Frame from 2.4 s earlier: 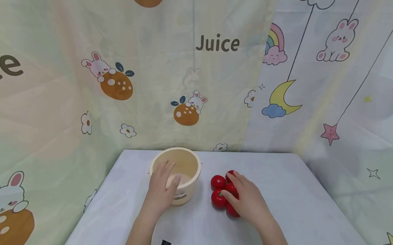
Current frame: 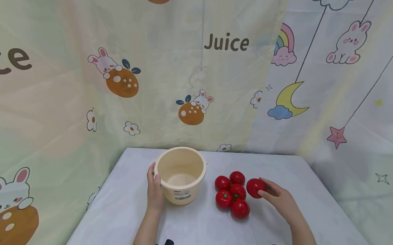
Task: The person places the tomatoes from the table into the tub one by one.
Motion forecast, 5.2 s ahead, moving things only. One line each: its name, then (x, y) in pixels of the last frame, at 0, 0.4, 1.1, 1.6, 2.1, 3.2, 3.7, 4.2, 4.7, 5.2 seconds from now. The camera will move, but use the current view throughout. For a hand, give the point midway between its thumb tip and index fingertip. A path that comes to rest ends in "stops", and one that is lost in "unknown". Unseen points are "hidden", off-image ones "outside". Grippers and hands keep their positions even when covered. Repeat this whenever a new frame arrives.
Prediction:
red tomato: (256, 188) (246, 173) (223, 160) (200, 159) (182, 160) (170, 176) (171, 180) (176, 180) stops
right hand: (261, 184) (253, 170) (228, 157) (205, 155) (188, 156) (173, 174) (172, 180) (171, 169) (182, 159) (209, 157)

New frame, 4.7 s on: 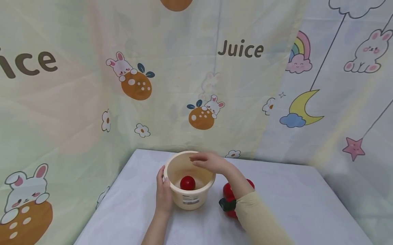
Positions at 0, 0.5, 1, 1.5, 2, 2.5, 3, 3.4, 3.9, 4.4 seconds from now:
right hand: (192, 162) (219, 162) (242, 170) (249, 179) (251, 185) (251, 185) (251, 186) (251, 185) (251, 182) (253, 176)

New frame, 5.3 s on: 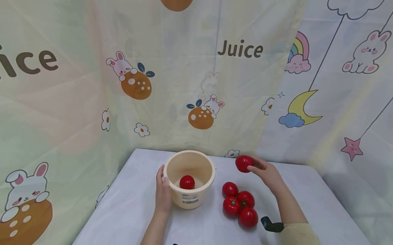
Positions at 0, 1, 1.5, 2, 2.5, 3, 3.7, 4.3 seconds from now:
red tomato: (244, 163) (225, 161) (210, 163) (200, 165) (190, 168) (184, 174) (188, 180) (189, 179)
right hand: (251, 162) (230, 158) (214, 160) (202, 161) (192, 165) (184, 171) (182, 175) (184, 162)

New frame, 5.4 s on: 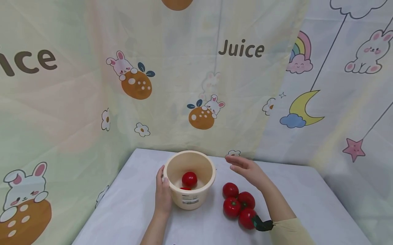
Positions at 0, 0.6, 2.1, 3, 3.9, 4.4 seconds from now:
right hand: (229, 163) (240, 174) (248, 198) (249, 198) (252, 193) (253, 188)

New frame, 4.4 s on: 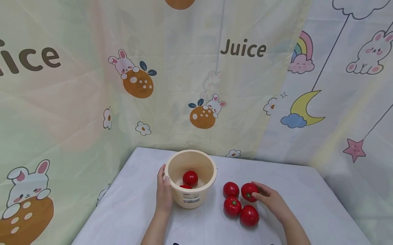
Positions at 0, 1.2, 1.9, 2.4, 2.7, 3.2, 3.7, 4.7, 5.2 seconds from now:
red tomato with green stem: (249, 192) (249, 178) (244, 167) (238, 160) (233, 158) (221, 155) (209, 154) (188, 164) (183, 169)
right hand: (253, 188) (253, 175) (248, 165) (242, 157) (237, 155) (225, 152) (211, 150) (187, 161) (182, 166)

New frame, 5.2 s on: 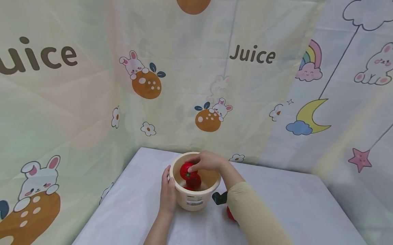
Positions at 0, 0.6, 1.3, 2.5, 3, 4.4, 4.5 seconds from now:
red tomato with green stem: (189, 171) (185, 179) (185, 185) stops
right hand: (187, 168) (186, 172) (187, 169) (222, 170) (237, 180) (252, 215) (252, 216)

